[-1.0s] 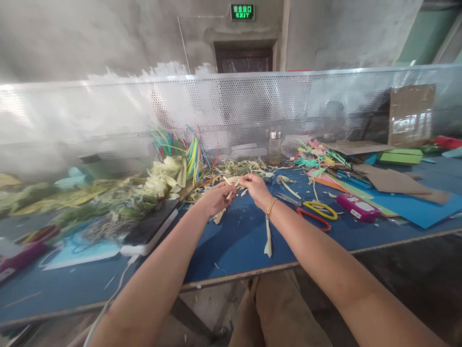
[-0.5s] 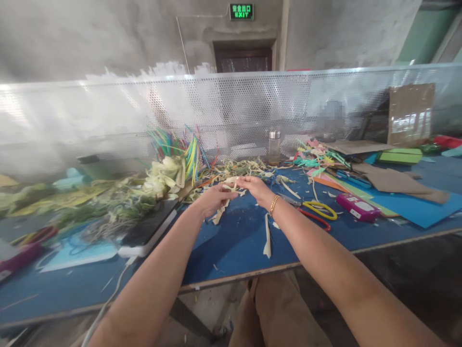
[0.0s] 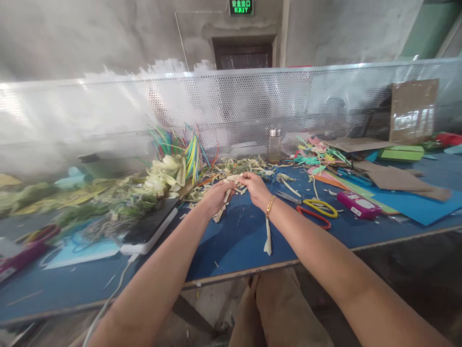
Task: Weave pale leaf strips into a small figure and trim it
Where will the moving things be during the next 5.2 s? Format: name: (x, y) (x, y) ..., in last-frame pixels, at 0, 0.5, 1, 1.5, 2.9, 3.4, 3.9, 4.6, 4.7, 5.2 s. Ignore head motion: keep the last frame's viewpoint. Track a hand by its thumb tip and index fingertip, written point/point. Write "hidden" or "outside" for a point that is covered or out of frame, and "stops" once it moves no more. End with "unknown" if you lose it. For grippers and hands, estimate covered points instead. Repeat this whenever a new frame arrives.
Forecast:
left hand: (238, 187)/(235, 188) (233, 185)/(233, 178) (234, 178)/(234, 184) (237, 185)/(235, 186) (236, 181)/(232, 190) (237, 184)/(234, 189) (235, 181)/(233, 178) (230, 179)/(222, 183) (230, 180)/(221, 183) (230, 180)/(225, 185)
right hand: (236, 179)/(241, 182) (242, 177)/(245, 181) (237, 177)/(235, 179) (233, 180)/(235, 183) (236, 178)/(239, 182) (238, 176)/(243, 182) (233, 184)/(230, 182) (229, 188)/(233, 193) (228, 189)/(232, 194) (231, 187)/(230, 182)

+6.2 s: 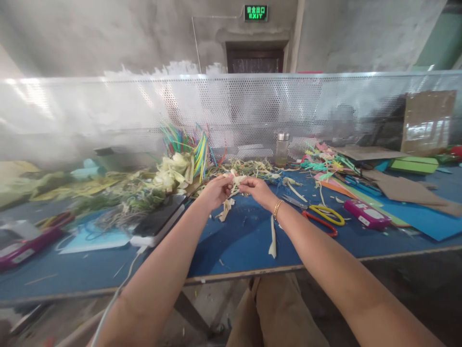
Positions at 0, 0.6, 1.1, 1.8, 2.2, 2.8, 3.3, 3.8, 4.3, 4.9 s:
left hand: (235, 177)/(233, 179) (244, 190)/(239, 167) (244, 184)/(238, 170) (246, 192)/(247, 185) (245, 186)/(241, 189) (240, 178)/(236, 179) (241, 180)/(238, 182) (239, 179)/(238, 183) (244, 187)/(244, 186) (245, 183)/(241, 186)
right hand: (238, 187)/(240, 190) (241, 183)/(239, 185) (241, 183)/(239, 184) (245, 178)/(247, 181) (242, 181)/(245, 183) (240, 178)/(242, 189) (238, 185)/(243, 192) (240, 184)/(239, 179) (242, 178)/(247, 180) (243, 178)/(244, 176)

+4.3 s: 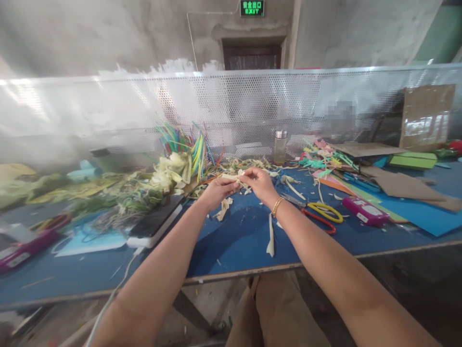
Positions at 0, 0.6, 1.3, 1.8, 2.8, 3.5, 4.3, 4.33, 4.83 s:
woven pale leaf figure: (237, 178) (238, 176) (241, 180) (242, 180) (248, 183) (254, 185) (254, 205) (254, 205) (257, 207)
left hand: (241, 186)/(241, 185) (242, 182)/(238, 185) (247, 183)/(246, 184) (246, 184)/(246, 189) (248, 190)/(248, 192) (254, 205)/(250, 208) (207, 161)/(213, 169) (209, 162)/(214, 169) (255, 205)/(251, 212)
right hand: (239, 177)/(244, 178) (239, 177)/(241, 175) (243, 175)/(247, 183) (242, 175)/(247, 184) (247, 174)/(254, 180) (250, 177)/(259, 181) (248, 196)/(253, 199) (247, 199)/(252, 202) (249, 180)/(253, 183)

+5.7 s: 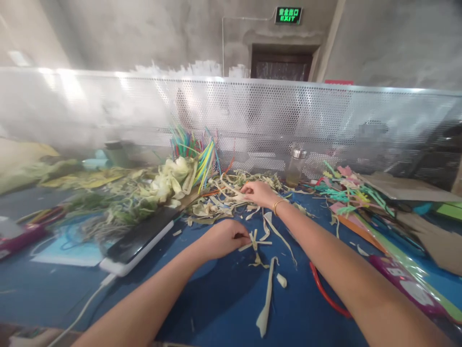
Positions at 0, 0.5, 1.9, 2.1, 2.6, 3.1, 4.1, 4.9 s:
wide pale husk leaf: hidden hidden (223, 204) (240, 192) (274, 198) (272, 197) (256, 204) (268, 208)
long thin curled leaf strip: (207, 229) (207, 229) (207, 229) (207, 229) (214, 316) (224, 229) hidden hidden
left hand: (250, 242)/(249, 247) (247, 242)/(247, 247) (216, 192)/(216, 197) (228, 199)/(230, 198) (234, 317)/(228, 279) (225, 283)/(232, 244) (256, 221)/(248, 216) (237, 206)/(236, 219)
right hand: (245, 198)/(243, 195) (219, 207)/(223, 201) (232, 204)/(231, 202) (241, 196)/(241, 196) (271, 202)/(274, 203) (270, 203)/(273, 204) (251, 214)/(256, 220) (267, 203)/(266, 205)

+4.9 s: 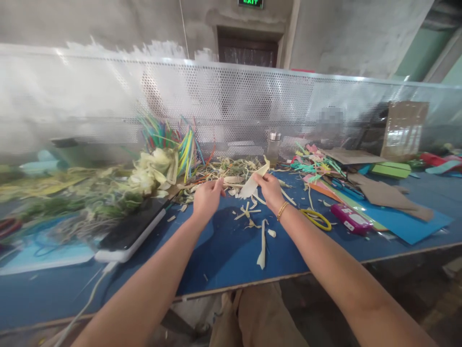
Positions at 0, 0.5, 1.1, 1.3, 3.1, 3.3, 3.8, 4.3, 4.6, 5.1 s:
wide pale husk leaf: (254, 180) (233, 188) (216, 183) (215, 182) (240, 176) (237, 177) (238, 182) (231, 176) (240, 172) (231, 182)
red and yellow scissors: (308, 217) (308, 217) (300, 216) (305, 217) (299, 201) (295, 206) (304, 210) stops
left hand: (226, 182)/(227, 195) (241, 193)/(236, 196) (229, 182)/(226, 184) (228, 181)/(225, 187) (260, 172)/(260, 185) (257, 177)/(254, 189) (258, 184)/(254, 192) (234, 176)/(230, 179) (217, 168)/(221, 179) (227, 170)/(225, 179)
right hand: (253, 176)/(252, 179) (265, 169)/(264, 171) (315, 224)/(301, 206) (320, 224)/(306, 209) (285, 201)/(289, 201) (294, 210)/(299, 204) (258, 187)/(255, 183) (247, 184)/(247, 181) (254, 179)/(255, 174) (247, 190)/(246, 183)

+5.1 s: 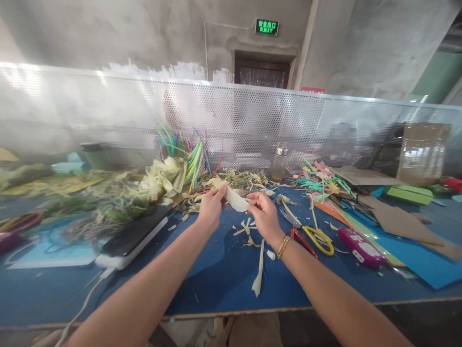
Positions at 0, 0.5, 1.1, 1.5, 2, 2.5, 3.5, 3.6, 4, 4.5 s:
left hand: (229, 185)/(227, 193) (245, 199)/(244, 203) (245, 203)/(241, 203) (245, 202)/(243, 205) (248, 206)/(246, 203) (248, 206)/(246, 203) (247, 205)/(245, 205) (249, 207)/(246, 205) stops
right hand: (248, 206)/(248, 199) (252, 205)/(251, 199) (245, 212)/(243, 208) (246, 209)/(248, 210) (247, 208)/(251, 207) (246, 208)/(251, 206) (246, 208)/(251, 202) (246, 208)/(251, 202) (247, 208)/(251, 199) (246, 208)/(246, 208)

